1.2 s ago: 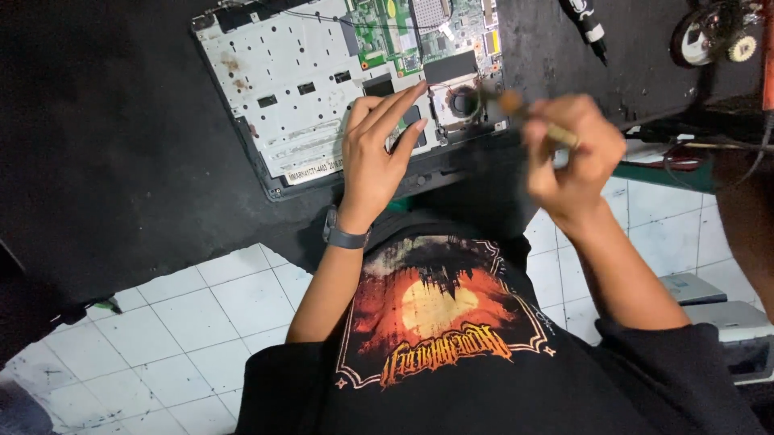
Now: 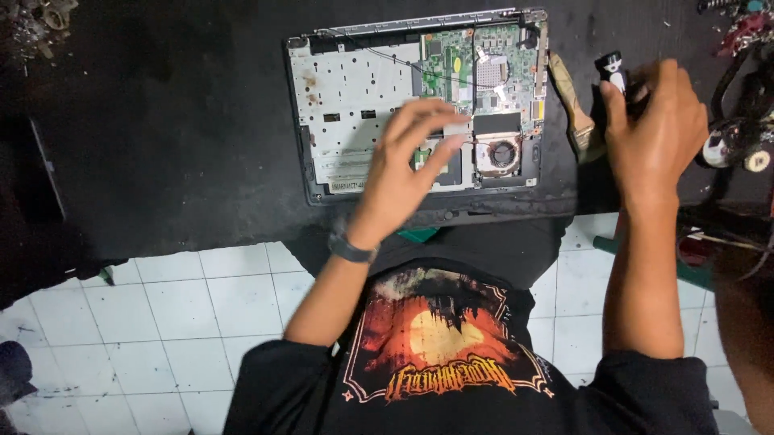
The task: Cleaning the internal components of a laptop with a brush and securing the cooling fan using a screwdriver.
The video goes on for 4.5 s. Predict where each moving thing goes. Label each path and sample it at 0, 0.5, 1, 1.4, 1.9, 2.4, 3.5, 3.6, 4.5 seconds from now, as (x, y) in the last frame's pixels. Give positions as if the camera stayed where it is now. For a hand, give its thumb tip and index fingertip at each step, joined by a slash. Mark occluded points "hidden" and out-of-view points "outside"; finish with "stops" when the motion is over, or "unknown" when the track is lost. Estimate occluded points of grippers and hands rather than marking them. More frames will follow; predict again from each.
black and white screwdriver: (613, 77) (640, 136) (634, 149) (604, 233) (583, 228) (591, 225) (624, 194) (660, 170) (588, 128)
right hand: (607, 80)/(644, 90) (644, 135)/(649, 123) (614, 167)/(698, 119) (609, 243)/(586, 213) (582, 236)/(545, 198) (558, 249)/(655, 211) (582, 182)/(715, 231) (623, 162)/(749, 203) (560, 135)/(618, 129)

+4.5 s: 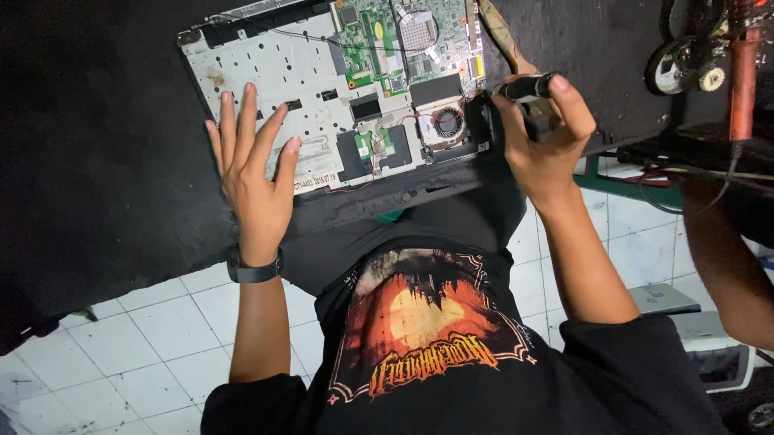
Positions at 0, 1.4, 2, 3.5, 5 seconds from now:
black and white screwdriver: (525, 88) (516, 87) (513, 102) (520, 92) (522, 110)
left hand: (294, 138)/(287, 107) (294, 139)/(289, 110) (293, 139)/(289, 110) (292, 139)/(289, 112) outside
right hand: (500, 97)/(555, 86) (501, 95)/(553, 81) (499, 99)/(535, 101) (518, 97)/(546, 100) (512, 108)/(559, 118)

